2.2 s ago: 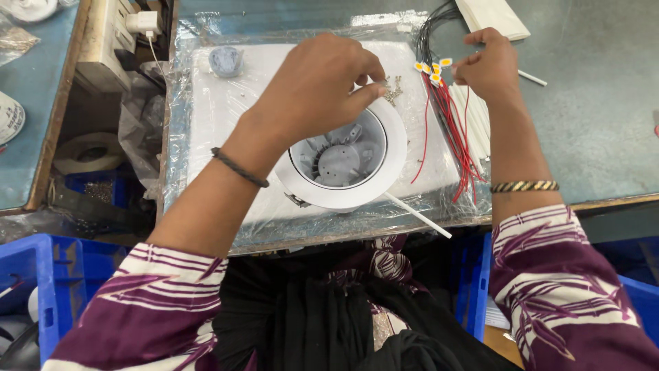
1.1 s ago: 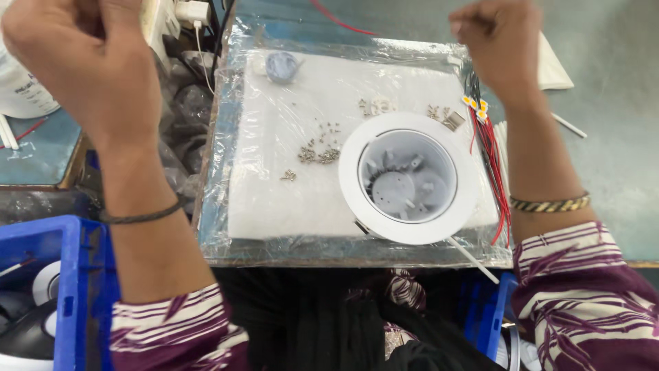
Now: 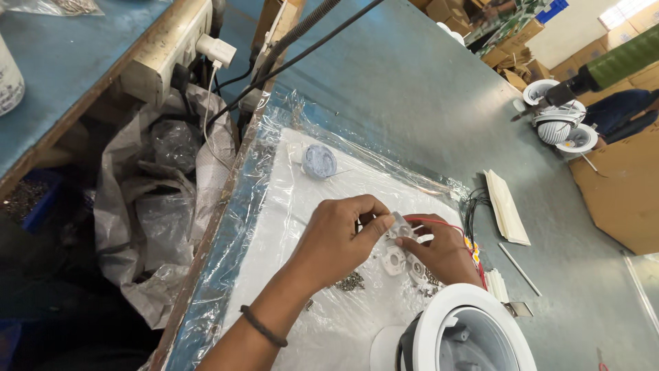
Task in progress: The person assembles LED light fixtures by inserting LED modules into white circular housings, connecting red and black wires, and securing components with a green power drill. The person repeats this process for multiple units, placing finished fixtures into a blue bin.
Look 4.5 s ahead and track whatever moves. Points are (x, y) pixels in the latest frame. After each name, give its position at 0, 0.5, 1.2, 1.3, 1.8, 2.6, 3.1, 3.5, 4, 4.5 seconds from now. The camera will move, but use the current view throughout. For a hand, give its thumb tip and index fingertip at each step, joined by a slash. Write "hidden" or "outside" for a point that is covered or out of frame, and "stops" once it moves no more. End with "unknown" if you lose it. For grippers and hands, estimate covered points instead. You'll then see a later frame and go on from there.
LED chip with red and black wires: (396, 221) (387, 211) (369, 207) (368, 206) (297, 131) (298, 135) (298, 136) (299, 138) (287, 134) (288, 135)
round white plastic LED holder: (399, 233) (396, 217) (369, 207) (368, 206) (297, 132) (298, 136) (298, 136) (299, 138) (287, 134) (288, 135)
thin paste applicator stick: (341, 172) (341, 172) (341, 172) (341, 172) (341, 172) (330, 150) (323, 143) (324, 144) (339, 138) (335, 137)
left hand: (388, 221)/(386, 220) (379, 214)/(380, 217) (366, 210)/(358, 207) (363, 209)/(357, 209) (292, 135)/(292, 138) (293, 138)/(291, 145) (292, 136)/(289, 144) (294, 138)/(289, 145) (285, 132)/(283, 142) (281, 138)/(281, 144)
right hand: (397, 244)/(407, 221) (413, 215)/(414, 204) (375, 218)/(375, 197) (373, 219)/(372, 197) (350, 177)/(343, 158) (332, 143)/(336, 142) (327, 149)/(332, 150) (327, 150)/(330, 151) (340, 136)/(339, 139) (344, 133)/(345, 138)

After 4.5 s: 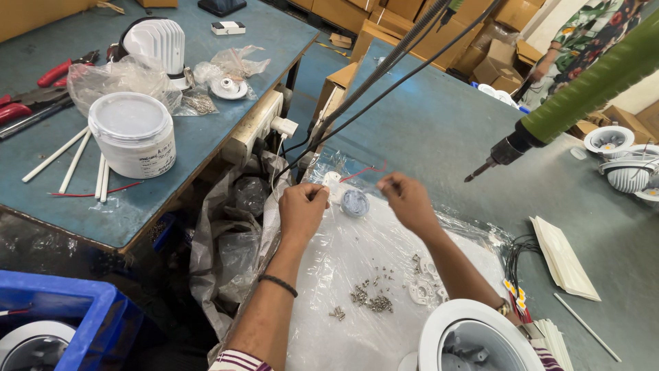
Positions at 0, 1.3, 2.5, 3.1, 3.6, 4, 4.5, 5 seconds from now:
white circular light housing: (478, 346) (478, 346) (478, 346) (478, 346) (478, 346) outside outside outside
LED chip with red and black wires: (333, 185) (354, 201) (351, 200) (342, 183) (346, 174) (382, 224) (458, 329) (447, 328)
round white plastic LED holder: (333, 185) (354, 203) (351, 202) (342, 183) (346, 174) (365, 198) (458, 329) (447, 328)
thin paste applicator stick: (369, 185) (364, 197) (364, 197) (362, 193) (396, 199) hidden hidden hidden
left hand: (327, 188)/(327, 193) (345, 201)/(346, 206) (344, 202)/(344, 209) (336, 190)/(335, 191) (337, 180)/(337, 182) (356, 191)/(346, 199) (443, 334)/(437, 325) (435, 330)/(436, 329)
right hand: (379, 183)/(381, 188) (370, 199)/(366, 194) (373, 200)/(373, 195) (375, 202)/(376, 198) (407, 217)/(400, 197) (554, 324)/(525, 287) (497, 355)/(496, 308) outside/(506, 350)

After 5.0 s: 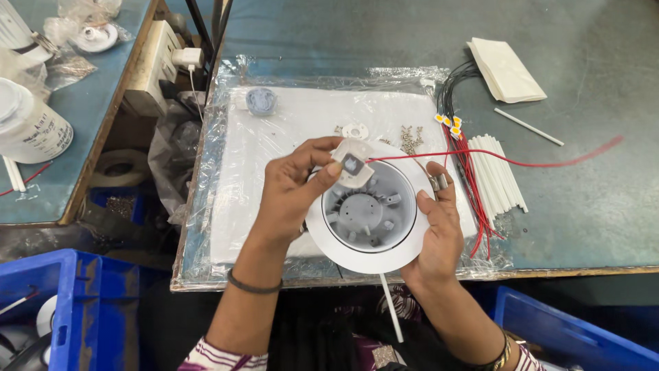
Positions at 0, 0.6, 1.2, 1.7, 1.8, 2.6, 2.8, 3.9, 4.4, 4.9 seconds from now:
LED chip with red and black wires: (352, 164) (360, 152) (431, 209) (400, 213) (395, 209) (363, 211) (360, 215) (355, 212) stops
round white plastic LED holder: (352, 164) (360, 152) (439, 200) (404, 208) (397, 206) (367, 214) (364, 217) (355, 216) (356, 214) (357, 210)
left hand: (339, 169)/(346, 169) (347, 156)/(352, 155) (406, 215)/(404, 208) (375, 224)/(380, 214) (371, 220)/(375, 206) (387, 284)/(322, 237) (386, 293)/(323, 238) (403, 298)/(360, 210) (394, 290)/(352, 215) (373, 274)/(353, 229)
right hand: (423, 198)/(429, 165) (424, 195)/(433, 164) (444, 217)/(449, 198) (421, 215)/(413, 200) (411, 211)/(402, 203) (378, 204)/(381, 199) (376, 209)/(380, 204) (383, 214)/(387, 208) (380, 210)/(386, 204) (407, 186)/(377, 186)

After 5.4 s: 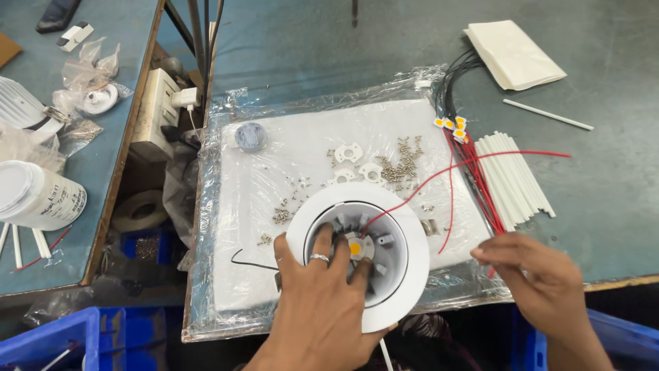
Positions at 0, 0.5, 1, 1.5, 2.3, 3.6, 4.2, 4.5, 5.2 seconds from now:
left hand: (390, 322)/(361, 256) (396, 334)/(361, 265) (402, 336)/(361, 261) (400, 333)/(360, 256) (402, 327)/(359, 259) (406, 314)/(361, 253) (406, 317)/(364, 250) stops
right hand: (495, 260)/(482, 252) (476, 270)/(461, 259) (468, 272)/(455, 261) (464, 273)/(450, 261) (466, 269)/(452, 258) (444, 208)/(441, 202) (447, 212)/(436, 204) (454, 210)/(448, 199) (391, 258)/(391, 246)

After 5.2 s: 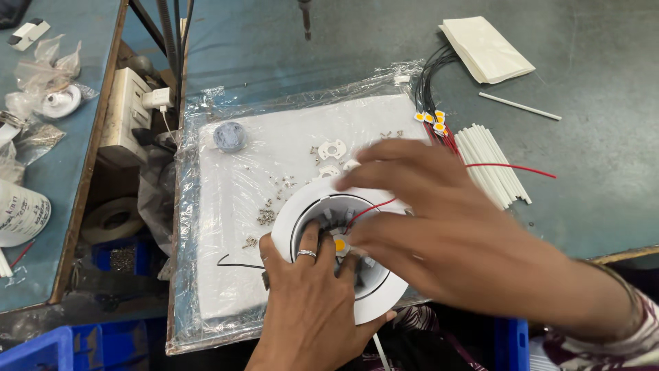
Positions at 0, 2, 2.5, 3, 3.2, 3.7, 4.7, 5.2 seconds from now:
white circular light housing: (340, 247) (354, 235) (352, 238) stops
green power drill: (306, 14) hidden (507, 138) (485, 133) (471, 153) (463, 144) hidden hidden
left hand: (392, 314)/(351, 244) (397, 299)/(353, 268) (397, 306)/(349, 261) (398, 306)/(348, 265) (398, 308)/(345, 277) (397, 302)/(350, 272) (275, 216)/(279, 206) (279, 215)/(280, 205)
right hand: (373, 255)/(373, 244) (393, 1)/(348, 33) (629, 164)/(466, 123) (570, 166)/(437, 122) (535, 193)/(411, 131) (487, 179)/(382, 140) unknown

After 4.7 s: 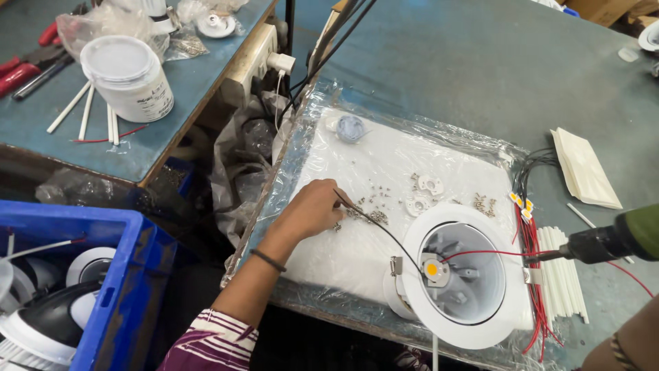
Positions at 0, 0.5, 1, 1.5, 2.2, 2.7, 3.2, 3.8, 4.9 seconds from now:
white circular light housing: (461, 275) (461, 275) (461, 275) (461, 275) (461, 275) (445, 269) (433, 268) (430, 282) (445, 278)
green power drill: hidden hidden hidden (635, 224) (621, 229) outside (653, 203) (610, 210) hidden
left hand: (339, 214)/(346, 208) (346, 216)/(350, 207) (347, 208)/(345, 202) (356, 147)/(361, 150) (478, 293)/(450, 269) (415, 254)/(422, 255) (388, 263)/(384, 257) (410, 235)/(393, 222) (419, 246)/(420, 217)

